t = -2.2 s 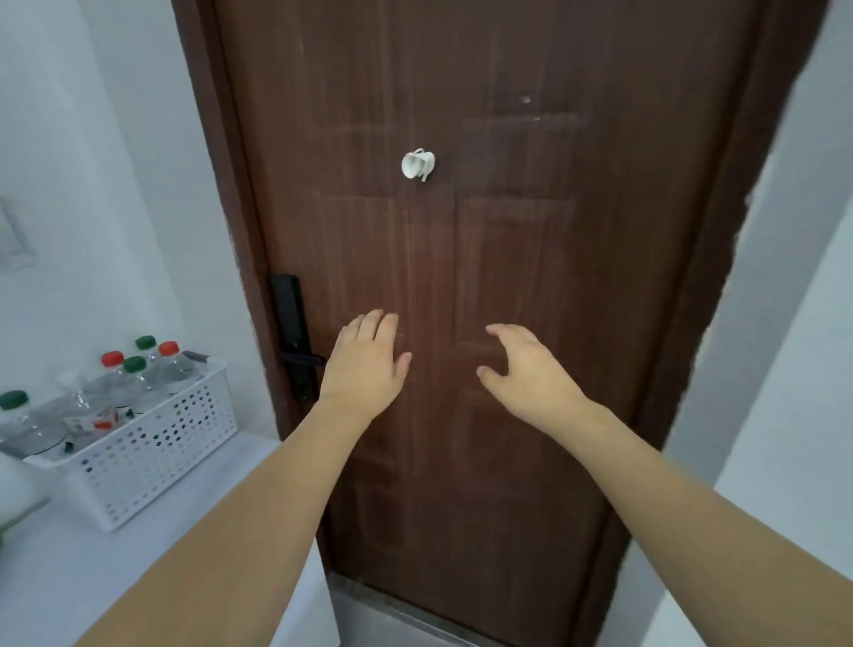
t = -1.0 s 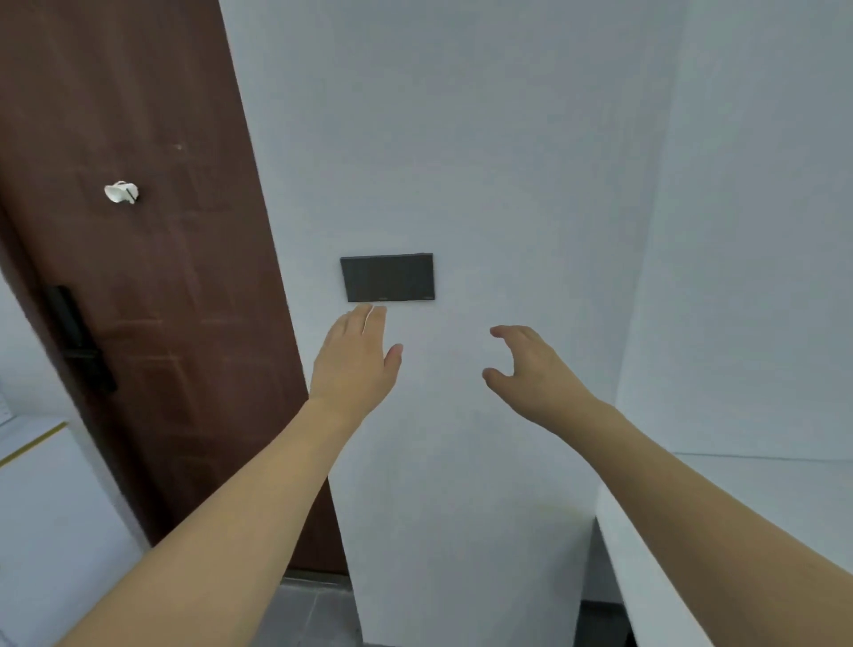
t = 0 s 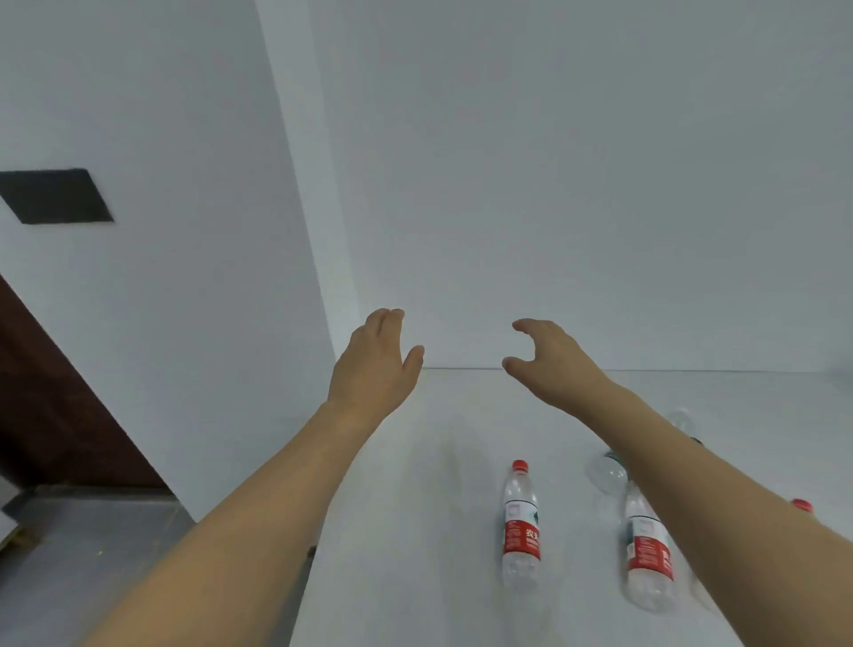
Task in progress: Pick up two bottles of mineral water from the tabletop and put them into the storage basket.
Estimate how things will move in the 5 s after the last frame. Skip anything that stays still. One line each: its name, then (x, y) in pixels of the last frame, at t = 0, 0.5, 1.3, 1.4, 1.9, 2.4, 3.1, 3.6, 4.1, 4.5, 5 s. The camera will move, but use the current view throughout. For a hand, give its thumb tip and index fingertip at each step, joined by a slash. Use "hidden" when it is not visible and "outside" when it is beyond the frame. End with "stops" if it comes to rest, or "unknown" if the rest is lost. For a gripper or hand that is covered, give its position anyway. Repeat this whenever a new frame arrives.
red-capped water bottle with red label: (521, 528) (521, 528) (537, 482) (539, 476) (549, 449) (667, 419) (226, 646) outside outside outside outside
green-capped water bottle with green label: (610, 471) (610, 471) (606, 457) (603, 454) (621, 408) (727, 355) (406, 468) (81, 449) outside outside outside
left hand: (416, 344)/(396, 311) (550, 408)/(517, 391) (530, 484)/(521, 479) (530, 483)/(521, 477) (548, 449)/(536, 446) (604, 356)/(599, 356) (241, 422)/(213, 421) outside outside outside outside
right hand: (508, 355)/(516, 318) (632, 404)/(636, 382) (602, 427)/(628, 438) (596, 424)/(620, 434) (604, 358)/(606, 361) (711, 292)/(701, 291) (382, 359)/(389, 355) (66, 366)/(73, 354) outside outside outside

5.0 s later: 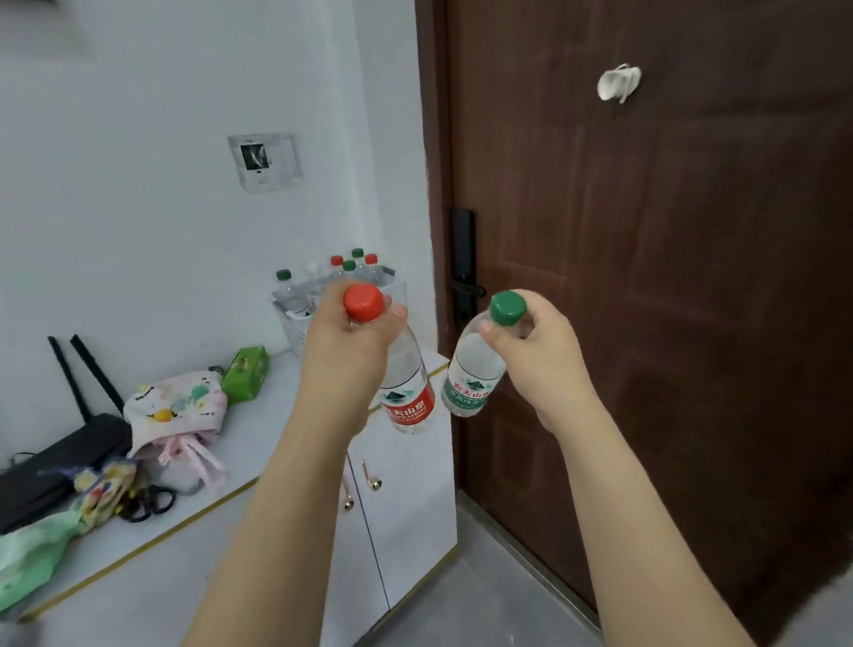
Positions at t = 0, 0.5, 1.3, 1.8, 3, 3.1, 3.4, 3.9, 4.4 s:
red-capped water bottle with red label: (403, 378) (288, 234) (301, 302) (302, 304) (301, 290) (301, 290) (301, 290) hidden hidden
green-capped water bottle with green label: (475, 367) (342, 240) (327, 300) (326, 303) (328, 289) (328, 289) (328, 289) (328, 289) hidden
left hand: (402, 300)/(385, 291) (275, 201)/(262, 197) (306, 282)/(298, 285) (316, 286)/(302, 284) (424, 257)/(416, 235) (448, 258)/(439, 233) (522, 280)/(515, 252) (845, 399)/(817, 333) outside
right hand: (482, 317)/(484, 303) (348, 213)/(351, 201) (325, 283)/(326, 277) (318, 282)/(324, 273) (471, 279)/(488, 249) (497, 282)/(516, 250) (588, 317)/(617, 278) outside unknown

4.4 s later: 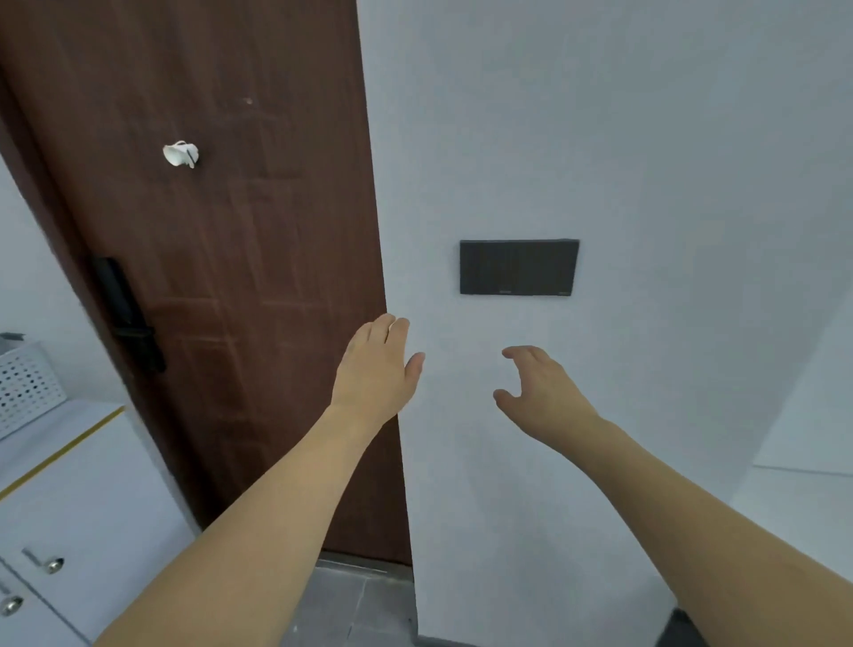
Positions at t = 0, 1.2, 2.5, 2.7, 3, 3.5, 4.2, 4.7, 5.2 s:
left hand: (418, 354)/(401, 322) outside outside outside outside outside outside unknown
right hand: (500, 386)/(506, 346) outside outside outside outside outside outside outside outside

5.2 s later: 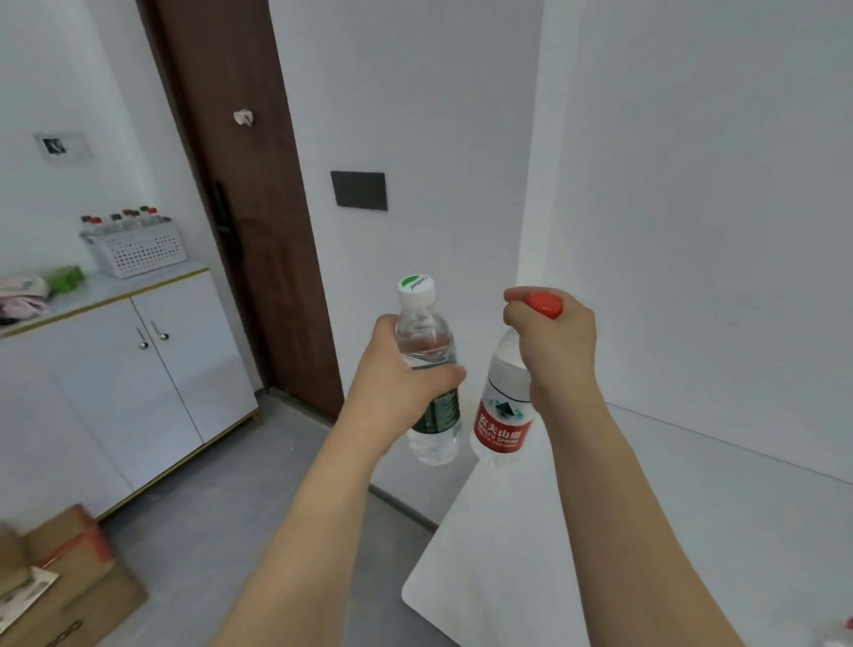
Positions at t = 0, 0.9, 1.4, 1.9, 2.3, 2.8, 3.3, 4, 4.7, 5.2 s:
white-capped water bottle with dark green label: (429, 378) (222, 259) (116, 233) (138, 216) (159, 199) (116, 184) (105, 189) (135, 211) stops
red-capped water bottle with red label: (508, 394) (266, 267) (170, 246) (181, 223) (192, 204) (154, 193) (138, 191) (157, 214) stops
left hand: (463, 372)/(425, 327) (247, 261)/(229, 238) (138, 233)/(132, 219) (158, 216)/(147, 204) (174, 201)/(163, 192) (131, 187)/(117, 178) (118, 190)/(101, 184) (151, 219)/(139, 212) (151, 223)/(141, 222) (151, 223)/(142, 221)
right hand: (508, 311)/(506, 289) (277, 228)/(273, 218) (185, 209)/(183, 202) (190, 190)/(187, 186) (200, 181)/(197, 175) (161, 171)/(157, 166) (138, 172)/(136, 167) (151, 203)/(153, 201) (159, 209)/(159, 216) (156, 205)/(167, 209)

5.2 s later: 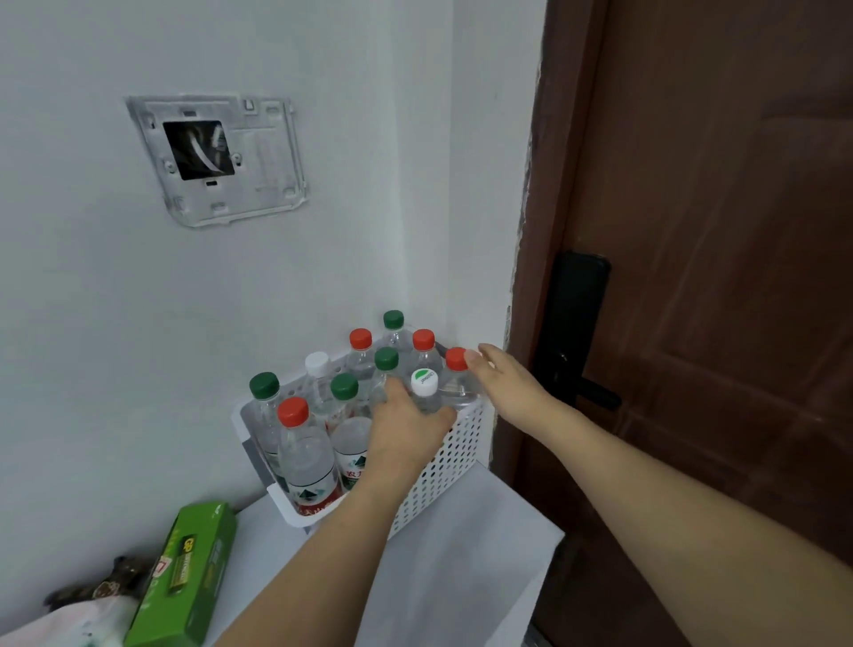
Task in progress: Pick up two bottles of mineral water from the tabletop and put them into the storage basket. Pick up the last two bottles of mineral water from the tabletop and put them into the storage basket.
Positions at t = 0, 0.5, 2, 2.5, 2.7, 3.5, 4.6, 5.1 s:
white-capped water bottle with dark green label: (425, 398) (460, 445) hidden hidden hidden hidden hidden hidden
left hand: (447, 409)/(413, 389) (649, 406)/(615, 345) unknown
right hand: (465, 347)/(472, 341) (833, 465)/(852, 374) unknown

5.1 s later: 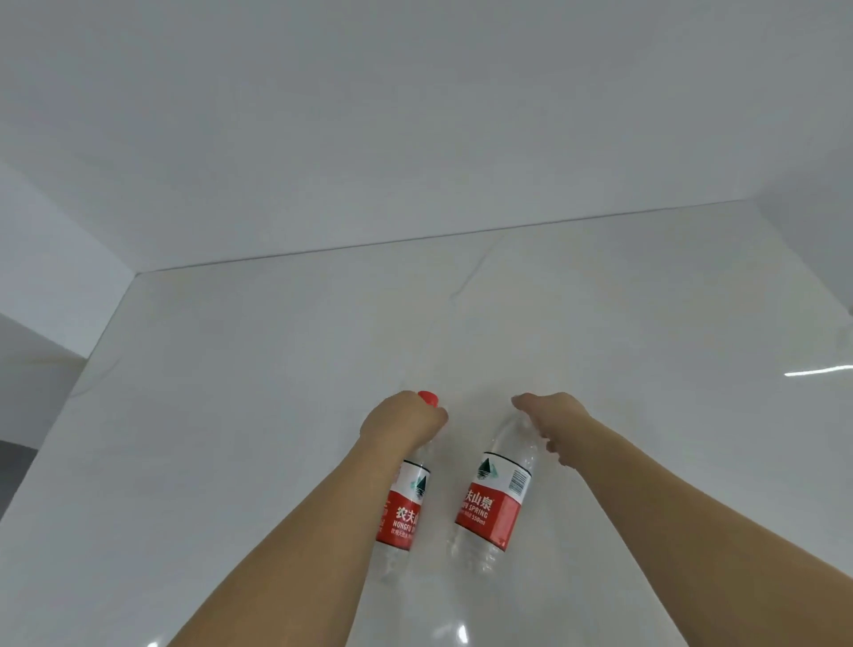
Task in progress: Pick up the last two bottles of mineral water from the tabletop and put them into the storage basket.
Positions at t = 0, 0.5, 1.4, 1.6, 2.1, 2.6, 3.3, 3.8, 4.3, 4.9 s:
red-capped water bottle with red label: (404, 494) (398, 469) hidden hidden hidden hidden hidden hidden outside outside
red-capped water bottle with red label: (497, 490) (502, 461) hidden hidden hidden outside outside outside outside outside
left hand: (436, 415)/(419, 421) (413, 380)/(403, 398) unknown
right hand: (514, 403)/(531, 418) (506, 365)/(522, 368) unknown

